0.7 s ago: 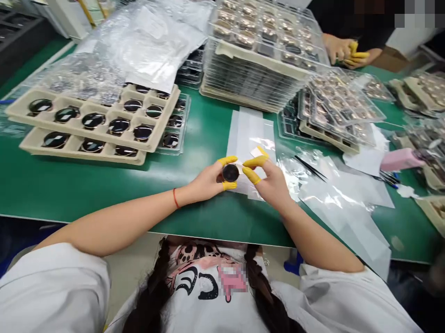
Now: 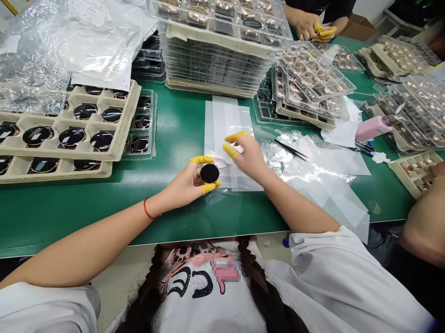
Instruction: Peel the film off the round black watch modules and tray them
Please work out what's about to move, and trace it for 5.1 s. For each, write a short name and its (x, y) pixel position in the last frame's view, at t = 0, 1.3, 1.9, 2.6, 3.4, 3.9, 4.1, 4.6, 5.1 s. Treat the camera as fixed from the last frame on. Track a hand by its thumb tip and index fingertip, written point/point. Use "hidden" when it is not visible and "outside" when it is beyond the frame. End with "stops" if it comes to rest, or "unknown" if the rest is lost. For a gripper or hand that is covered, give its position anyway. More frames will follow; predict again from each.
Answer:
round black watch module: (209, 173) (202, 171) (206, 168) (201, 158) (209, 170) stops
small white wiping cloth: (230, 151) (203, 164) (208, 150) (210, 146) stops
left hand: (217, 185)/(213, 164) (210, 180)/(208, 157) (214, 179)/(209, 158) (208, 171)/(200, 148) (214, 181)/(210, 159) stops
right hand: (230, 146)/(231, 145) (203, 176)/(197, 174) (208, 160)/(205, 161) (224, 161)/(224, 162) (212, 164)/(216, 165) (212, 165)/(216, 164) (213, 165)/(216, 163) (214, 164)/(216, 164) (241, 145)/(245, 138)

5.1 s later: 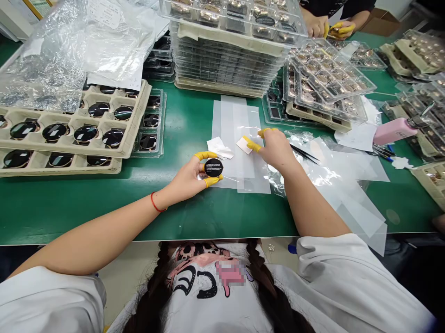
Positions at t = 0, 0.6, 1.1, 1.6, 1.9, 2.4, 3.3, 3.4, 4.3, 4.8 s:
white and yellow scraper card: (245, 144) (242, 140) (217, 169) (214, 170) (216, 158) (230, 151) (221, 165) (244, 142) (244, 147) (244, 147)
right hand: (248, 145)/(253, 137) (245, 143)/(245, 141) (219, 172)/(216, 170) (221, 171)/(217, 170) (224, 164)/(220, 162) (232, 153)/(227, 152) (231, 163)/(225, 161) (245, 144)/(240, 140) (217, 174)/(215, 175) (211, 177)/(212, 169)

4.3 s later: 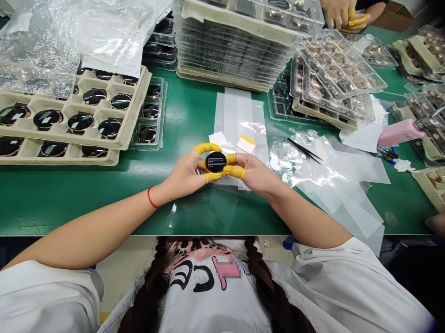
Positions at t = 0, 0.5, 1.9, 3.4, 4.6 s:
round black watch module: hidden hidden outside (215, 160) (210, 157)
left hand: (222, 177)/(218, 151) (222, 177)/(215, 150) (215, 165)/(208, 139) (223, 175)/(217, 151) (217, 171)/(213, 148)
right hand: (219, 170)/(216, 171) (212, 173)/(213, 164) outside (219, 159)/(220, 151) (215, 154)/(212, 153)

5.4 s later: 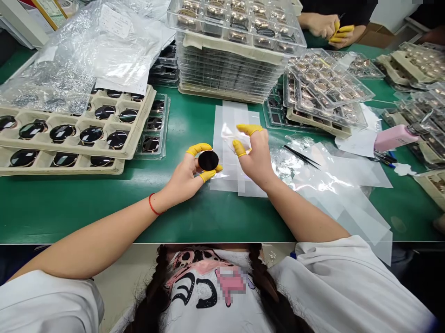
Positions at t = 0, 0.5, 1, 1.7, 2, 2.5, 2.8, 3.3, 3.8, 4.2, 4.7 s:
round black watch module: (208, 160) (203, 157) (206, 159) (214, 168) stops
small white wiping cloth: (238, 146) (221, 140) stops
left hand: (217, 172)/(209, 151) (214, 171)/(205, 148) (216, 171)/(207, 151) (220, 181)/(218, 158) (220, 181)/(218, 158) (220, 182)/(217, 158) (219, 181)/(217, 158) (220, 182)/(217, 158) (220, 181)/(217, 159) (219, 182)/(217, 159) (218, 179)/(214, 158)
right hand: (235, 142)/(234, 135) (219, 161)/(217, 158) (226, 151)/(227, 151) (215, 161)/(221, 163) (215, 160)/(221, 164) (219, 160)/(222, 164) (219, 160)/(221, 163) (219, 160)/(221, 163) (221, 161)/(222, 164) (220, 161)/(222, 164) (241, 157)/(247, 149)

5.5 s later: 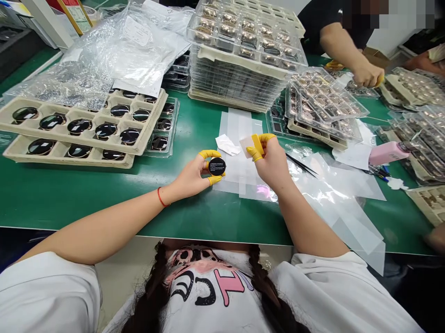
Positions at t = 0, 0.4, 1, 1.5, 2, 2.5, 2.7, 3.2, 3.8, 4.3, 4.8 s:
round black watch module: (217, 166) (216, 166) (216, 169) (218, 170) (214, 164) (212, 159) (213, 161) (216, 166) (217, 165) (217, 165) (218, 171)
white and yellow scraper card: (251, 145) (224, 168) (220, 164) (228, 157) (216, 173) (225, 164) (240, 150) (240, 155) stops
left hand: (222, 178)/(219, 157) (221, 178)/(218, 157) (220, 180)/(220, 159) (224, 182)/(222, 160) (221, 178)/(218, 156) (219, 174)/(215, 151) (222, 174)/(216, 153) (221, 178)/(218, 156) (223, 178)/(220, 157) (224, 178)/(219, 157) (228, 178)/(225, 165)
right hand: (249, 150)/(252, 147) (223, 171)/(221, 167) (226, 171)/(222, 171) (232, 160)/(227, 160) (230, 168)/(215, 171) (229, 166)/(221, 164) (242, 152)/(239, 146) (222, 167)/(221, 169) (226, 172)/(225, 173) (225, 173)/(223, 173) (219, 171)/(224, 176)

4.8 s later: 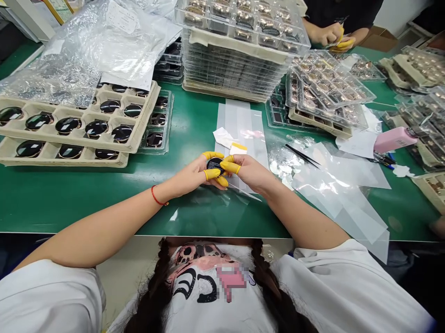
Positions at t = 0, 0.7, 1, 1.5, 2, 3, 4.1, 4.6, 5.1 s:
round black watch module: hidden hidden hidden hidden hidden hidden (193, 5) (203, 45) (217, 168)
left hand: (226, 173)/(224, 160) (227, 172)/(222, 165) (227, 180)/(224, 161) (224, 174)/(226, 159) (217, 171)/(225, 156) (227, 181)/(225, 157) (217, 161)/(216, 150) (200, 137)/(207, 137) (225, 183)/(224, 145)
right hand: (217, 166)/(222, 171) (215, 165)/(219, 174) (217, 163)/(222, 171) (220, 163)/(225, 171) (219, 163)/(225, 171) (216, 165)/(223, 171) (191, 21)/(183, 15) (191, 55)/(198, 51) (217, 164)/(216, 156)

